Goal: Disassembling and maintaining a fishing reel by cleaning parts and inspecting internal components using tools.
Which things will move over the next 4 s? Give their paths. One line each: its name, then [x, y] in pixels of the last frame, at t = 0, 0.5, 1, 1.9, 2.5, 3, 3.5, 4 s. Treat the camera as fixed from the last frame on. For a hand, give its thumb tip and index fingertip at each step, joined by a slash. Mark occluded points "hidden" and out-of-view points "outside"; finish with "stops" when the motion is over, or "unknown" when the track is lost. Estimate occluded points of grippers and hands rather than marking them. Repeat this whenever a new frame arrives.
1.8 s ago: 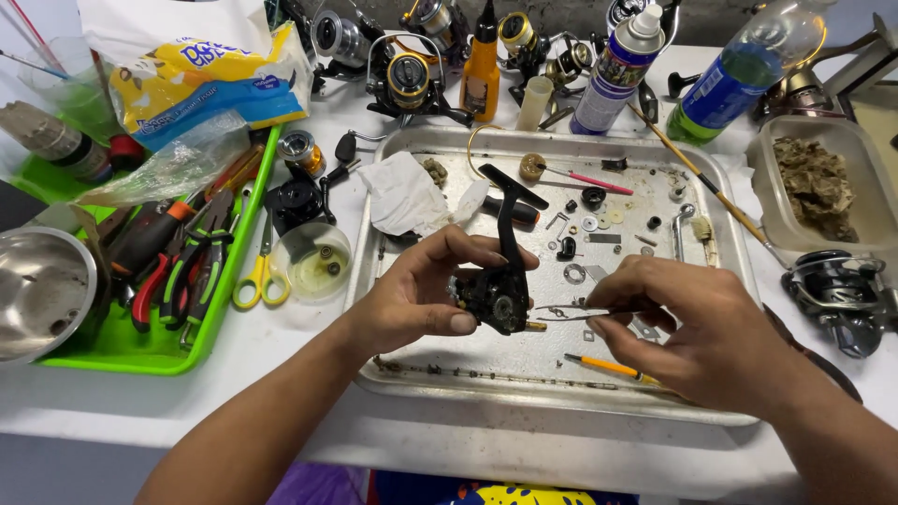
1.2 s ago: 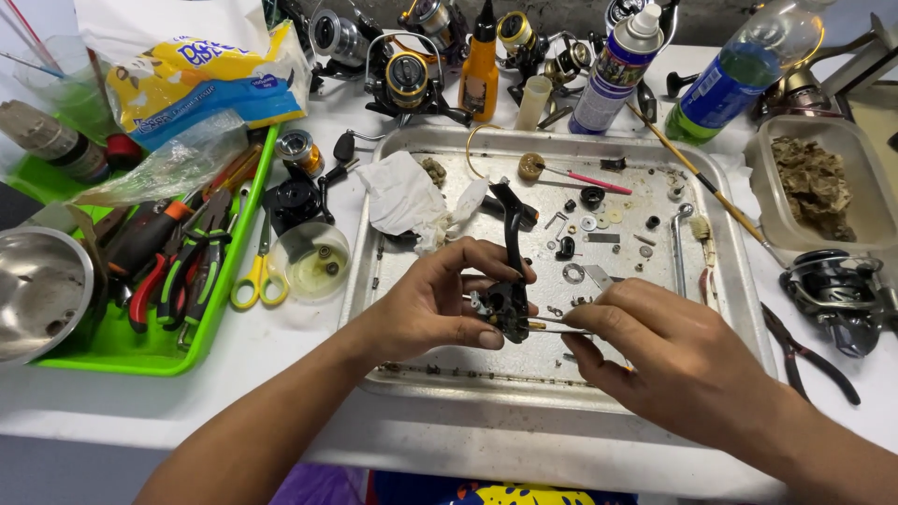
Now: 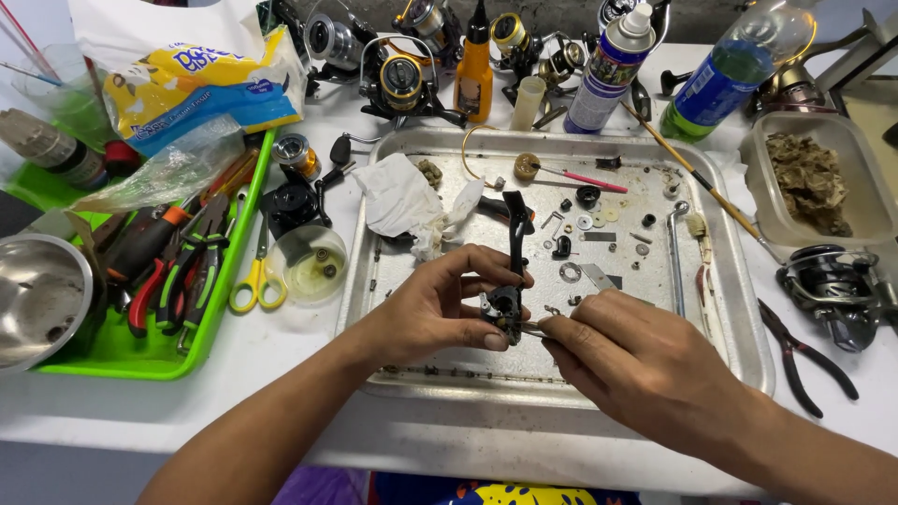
black fishing reel body: [507, 304] [506, 304] [477, 265] [474, 265] [482, 276] [499, 294] [506, 306] [494, 287]
metal tweezers: [536, 331] [537, 329] [597, 284] [611, 313] [625, 309] [556, 312] [546, 309] [583, 282]
small round gray gear: hidden hidden [564, 280] [587, 306] [600, 321] stops
left hand: [501, 345]/[509, 287] [501, 343]/[508, 286] [467, 289]/[479, 241] [456, 286]/[477, 240] [458, 291]/[489, 254] [468, 302]/[504, 272] [476, 309]/[511, 279] [462, 300]/[495, 263]
right hand: [546, 341]/[546, 325] [547, 342]/[547, 330] [598, 295]/[600, 283] [618, 318]/[614, 316] [635, 323]/[642, 318] [559, 321]/[562, 301] [542, 316]/[544, 291] [586, 293]/[571, 282]

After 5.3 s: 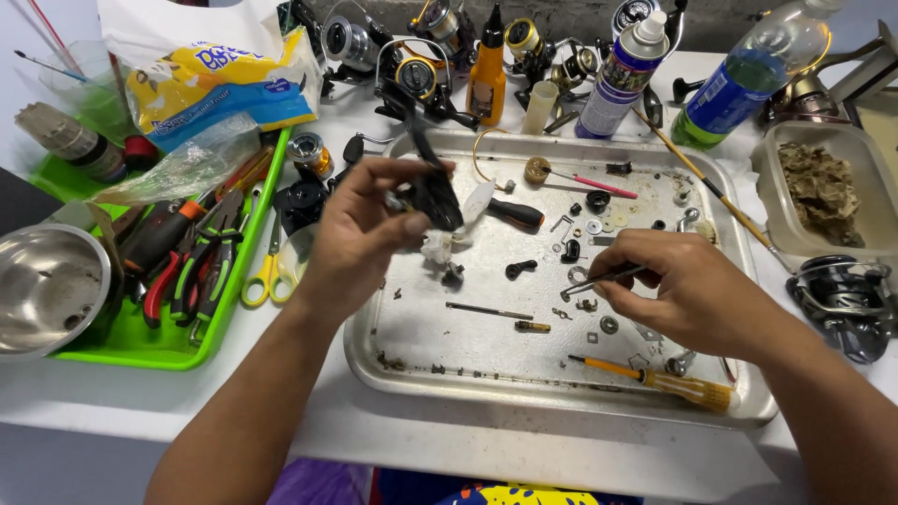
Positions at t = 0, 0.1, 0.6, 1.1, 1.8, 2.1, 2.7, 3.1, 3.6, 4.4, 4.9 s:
black fishing reel body: [432, 194] [387, 153] [341, 130] [350, 179] [361, 173] [356, 185] stops
metal tweezers: [603, 281] [603, 279] [599, 285] [595, 288] [589, 280] [596, 274] [597, 265] [598, 265] [599, 265] [615, 256] [600, 267]
twisted stained white tissue: [449, 241] [449, 241] [449, 241] [449, 241] [449, 241] [460, 225] [455, 211] [462, 190] [480, 241] stops
flat white tissue sheet: [412, 195] [412, 195] [412, 195] [412, 195] [412, 195] [413, 176] [407, 172] [402, 172] hidden hidden [441, 186]
greasy brown tissue wad: [442, 173] [442, 173] [442, 173] [442, 173] [442, 173] [442, 173] [442, 173] [442, 173] [463, 168] [496, 159] [552, 279]
small ball bearing: [565, 296] [564, 295] [562, 300] [559, 306] [560, 292] [566, 285] [557, 275] [557, 276] [560, 275] [572, 264] [561, 264]
left hand: [421, 224]/[420, 174] [385, 184]/[362, 135] [361, 158]/[344, 106] [354, 215]/[366, 166] [385, 194]/[380, 142] [461, 248]/[432, 216] [438, 215]/[442, 200] [441, 207]/[445, 188] [459, 189]/[453, 181] [488, 152]/[481, 154] [530, 278]/[558, 243]
right hand: [598, 294]/[592, 283] [595, 293]/[589, 283] [593, 296]/[587, 287] [589, 302]/[584, 293] [584, 296]/[582, 282] [592, 287]/[592, 277] [591, 276]/[586, 266] [594, 275]/[589, 269] [596, 278]/[591, 266] [610, 267]/[606, 254] [592, 277]/[592, 253]

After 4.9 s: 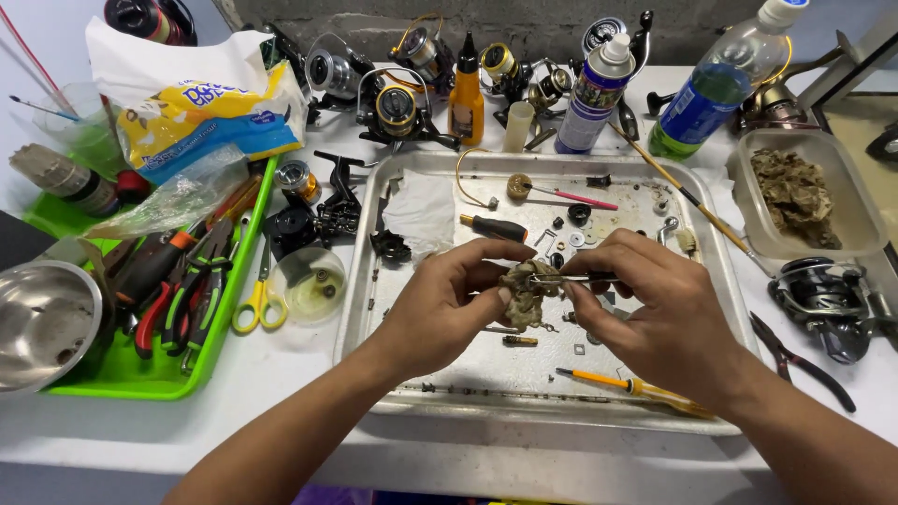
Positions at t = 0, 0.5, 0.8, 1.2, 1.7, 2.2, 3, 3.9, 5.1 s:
metal tweezers: [572, 279] [564, 301] [569, 300] [594, 282] [590, 302] [585, 300] [586, 296] [558, 328] [575, 302]
greasy brown tissue wad: [523, 293] [529, 301] [527, 298] [513, 294] [527, 318] [543, 338] [542, 334] [537, 326] [520, 300]
small ball bearing: [535, 278] hidden hidden hidden hidden hidden hidden hidden [539, 300]
left hand: [507, 292]/[532, 258] [532, 323]/[536, 269] [519, 304]/[531, 273] [501, 289]/[511, 278] [518, 313]/[527, 297] [526, 352]/[526, 333] [534, 358]/[530, 306] [530, 343]/[536, 305] [520, 323]/[513, 274]
right hand: [565, 289]/[564, 266] [553, 305]/[562, 289] [558, 309]/[563, 286] [588, 295]/[586, 279] [538, 341]/[539, 303] [558, 324]/[558, 331] [557, 321]/[555, 322] [583, 338]/[576, 318] [576, 312]/[569, 299]

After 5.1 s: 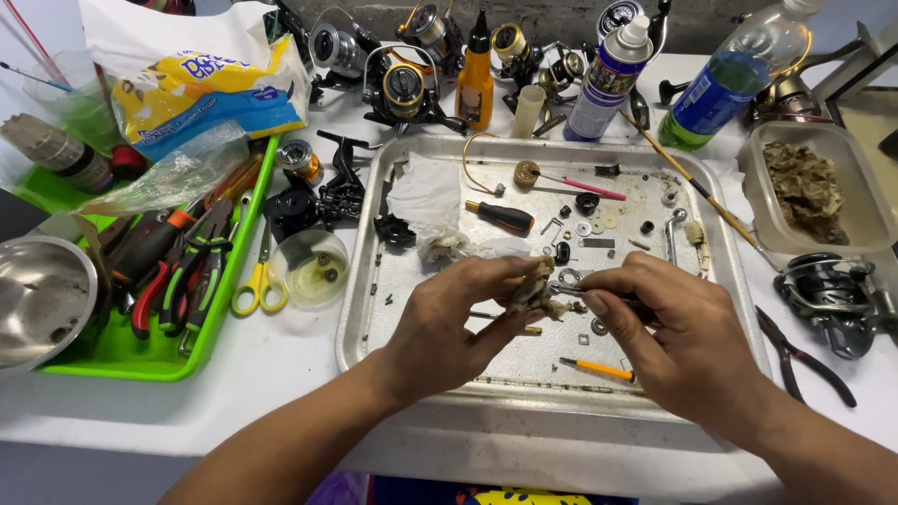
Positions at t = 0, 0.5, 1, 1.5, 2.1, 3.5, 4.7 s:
metal tweezers: [586, 292] [565, 290] [476, 249] [326, 246] [543, 263] [542, 377] [542, 377]
greasy brown tissue wad: [533, 289] [470, 228] [558, 428] [535, 431] [454, 246] [483, 259] [537, 304]
small ball bearing: [553, 289] [544, 291] [426, 273] [318, 258] hidden [322, 261] [322, 261]
brass pinion gear: [528, 331] [528, 331] [528, 331] [528, 331] [528, 331] [521, 330] [553, 307]
left hand: [530, 312]/[527, 262] [468, 245]/[462, 209] [563, 436]/[577, 421] [540, 435]/[551, 430] [452, 265]/[456, 209] [482, 267]/[479, 230] [529, 307]/[531, 279]
right hand: [589, 302]/[581, 289] [573, 283]/[564, 312] [481, 240]/[485, 258] [331, 238]/[359, 241] [542, 276]/[550, 271] [540, 337]/[543, 326] [556, 312]/[561, 307]

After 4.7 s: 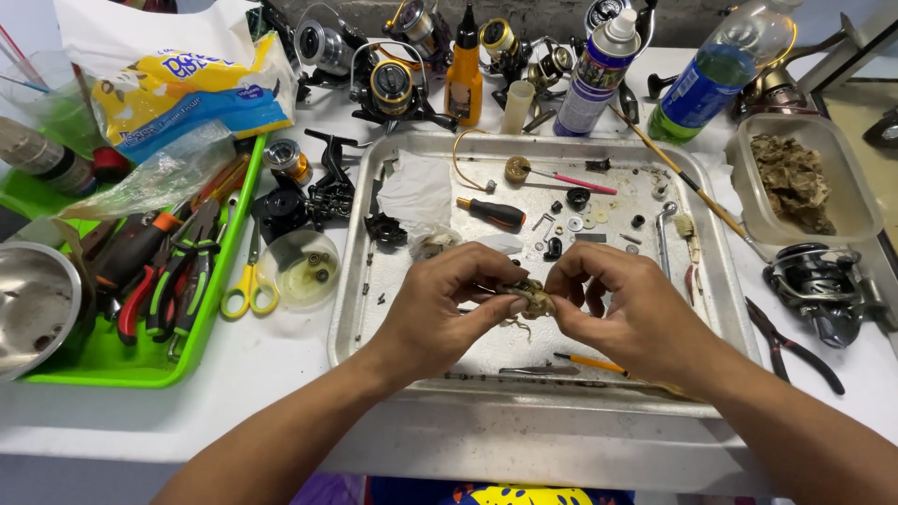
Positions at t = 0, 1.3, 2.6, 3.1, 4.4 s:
greasy brown tissue wad: [529, 299] [520, 297] [527, 325] [524, 328] [536, 314]
brass pinion gear: [546, 302] hidden [547, 320] [547, 327] [564, 300]
left hand: [522, 302]/[523, 273] [527, 315]/[512, 268] [533, 332]/[529, 309] [531, 330]/[525, 305] [536, 324]/[538, 284]
right hand: [549, 306]/[554, 301] [556, 309]/[554, 283] [549, 327]/[557, 316] [550, 335]/[551, 312] [578, 311]/[564, 290]

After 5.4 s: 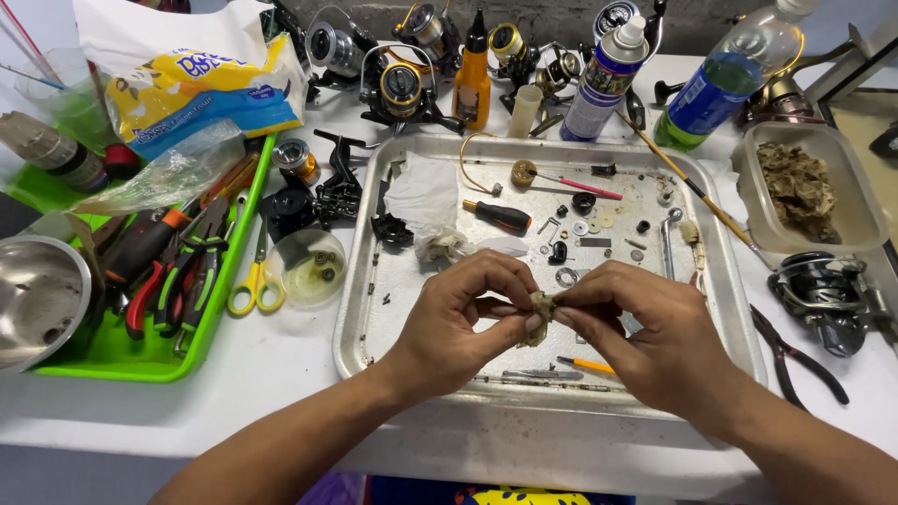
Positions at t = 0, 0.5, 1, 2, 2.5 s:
greasy brown tissue wad: [537, 316] [532, 321] [530, 339] [524, 340] [530, 336]
brass pinion gear: [554, 304] [554, 305] [547, 313] stops
left hand: [539, 324]/[526, 310] [544, 322]/[543, 304] [538, 323]/[532, 305] [532, 317]/[521, 306] [536, 317]/[521, 305]
right hand: [556, 322]/[561, 304] [564, 316]/[566, 315] [556, 323]/[560, 321] stops

